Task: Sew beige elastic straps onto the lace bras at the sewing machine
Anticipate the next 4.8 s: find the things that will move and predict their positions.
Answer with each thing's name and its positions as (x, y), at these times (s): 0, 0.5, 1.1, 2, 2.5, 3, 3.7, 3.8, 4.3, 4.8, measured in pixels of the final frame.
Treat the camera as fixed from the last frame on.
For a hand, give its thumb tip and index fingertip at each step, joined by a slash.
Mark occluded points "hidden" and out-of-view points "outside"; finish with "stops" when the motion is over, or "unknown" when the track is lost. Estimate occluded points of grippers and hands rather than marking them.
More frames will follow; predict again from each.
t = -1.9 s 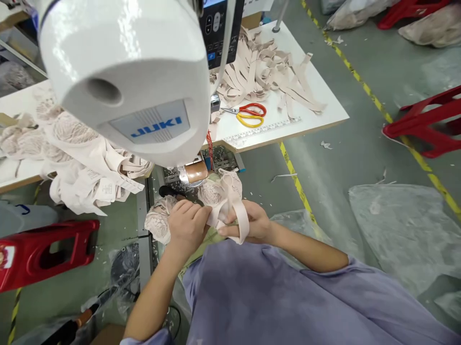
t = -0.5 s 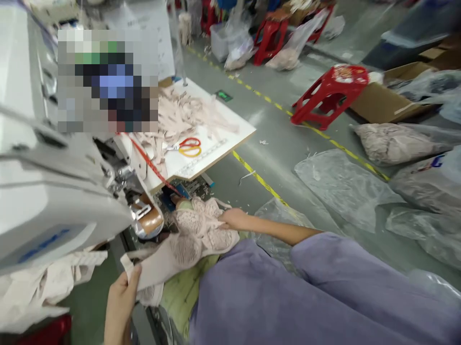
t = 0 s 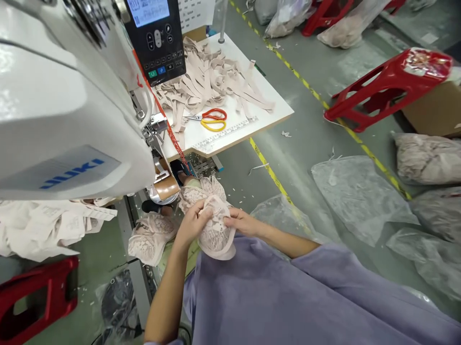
beige lace bra: (216, 230) (214, 222) (211, 219) (201, 232) (200, 236) (203, 239) (203, 240) (204, 241) (199, 238) (205, 229)
beige elastic strap: hidden hidden (260, 103) (226, 193) (217, 196) (203, 202) (196, 205) (195, 212) (197, 206) (190, 210)
left hand: (211, 209)/(214, 205) (204, 209)/(202, 222) (191, 207)/(195, 218) (183, 217)/(187, 225) (187, 223)/(189, 222) (193, 224)/(194, 219) (196, 222)/(194, 232) (196, 221)/(194, 234) (197, 224)/(190, 234) (194, 225)/(192, 229)
right hand: (223, 221)/(217, 225) (232, 167)/(227, 167) (252, 90)/(257, 98) (226, 194)/(211, 183) (215, 203)/(214, 199) (195, 205)/(197, 188) (190, 207)/(187, 201) (190, 209)/(188, 213) (195, 223)/(193, 221) (182, 222)/(184, 224)

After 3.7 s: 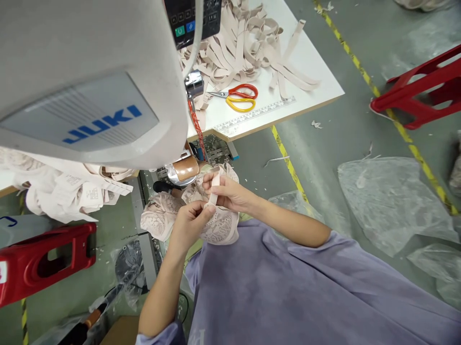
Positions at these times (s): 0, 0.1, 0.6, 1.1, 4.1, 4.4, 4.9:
beige lace bra: (220, 225) (221, 226) (216, 222) (226, 214) (202, 196) (202, 186) (205, 184)
left hand: (214, 205)/(210, 216) (214, 205)/(210, 218) (215, 208)/(206, 217) (212, 209)/(209, 213) (179, 178)/(183, 168) (174, 181)/(181, 176) (182, 184)/(185, 175)
right hand: (210, 190)/(205, 183) (209, 192)/(205, 195) (215, 206)/(211, 205) (204, 204)/(204, 207) (176, 140)/(179, 138) (176, 139)/(178, 137) (179, 139)/(185, 138)

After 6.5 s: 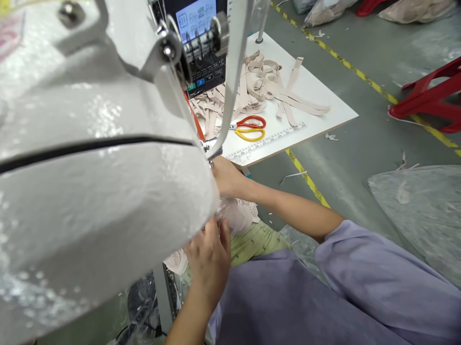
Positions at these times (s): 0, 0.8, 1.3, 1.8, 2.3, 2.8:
beige lace bra: (234, 215) (234, 213) (224, 218) (222, 218) (223, 215) (246, 243)
beige elastic strap: hidden hidden (201, 202) (199, 196) (206, 193) (215, 195)
left hand: (224, 221)/(215, 201) (221, 219)/(210, 199) (197, 221)/(181, 203) (213, 213)/(183, 200) (216, 213)/(185, 199) (209, 233)/(213, 227)
right hand: (201, 177)/(198, 176) (199, 176)/(195, 175) (214, 181)/(213, 179) (215, 203)/(218, 195) (216, 205)/(220, 192) (236, 228)/(228, 221)

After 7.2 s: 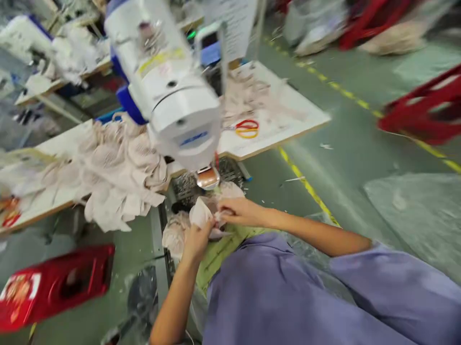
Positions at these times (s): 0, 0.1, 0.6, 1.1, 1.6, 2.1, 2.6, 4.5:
beige lace bra: (209, 213) (207, 214) (205, 209) (205, 211) (208, 206) (212, 203) (214, 202) (212, 189)
left hand: (215, 221)/(215, 221) (206, 215)/(207, 213) (213, 205)/(208, 200) (218, 209)/(220, 208) (218, 205)/(217, 202) (228, 204)/(227, 203) unknown
right hand: (222, 217)/(219, 216) (223, 205)/(222, 206) (217, 204)/(213, 206) (222, 208)/(221, 211) (224, 205)/(223, 207) (231, 204)/(233, 202) (227, 203)/(226, 206) (210, 174)/(215, 173)

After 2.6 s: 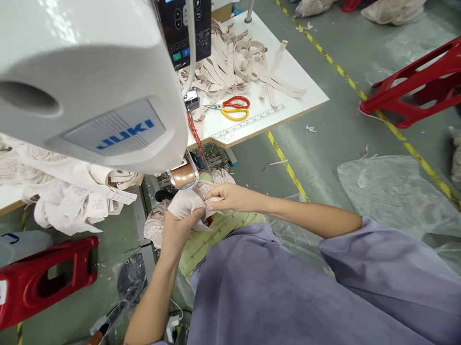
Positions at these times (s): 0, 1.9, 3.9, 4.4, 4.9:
beige lace bra: (190, 204) (188, 189) (207, 187) (207, 182) (200, 181)
right hand: (206, 206)/(205, 207) (184, 171)/(191, 169) unknown

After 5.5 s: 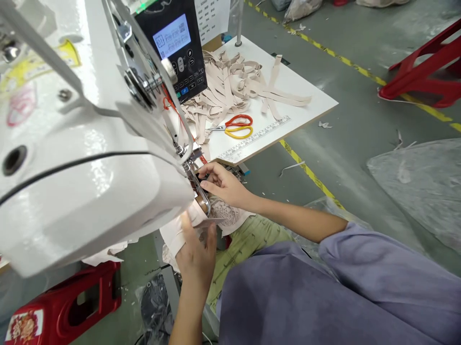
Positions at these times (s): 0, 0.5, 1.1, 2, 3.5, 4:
beige lace bra: (205, 220) (217, 236) (226, 222) (219, 215) (212, 242) (206, 241)
red and yellow scissors: (234, 127) (234, 127) (234, 127) (234, 127) (242, 239) (239, 242)
right hand: (201, 184)/(199, 175) (225, 221)/(223, 219) (223, 232)/(220, 233) (220, 225)/(216, 225) (243, 248)/(235, 235) (244, 255)/(230, 236)

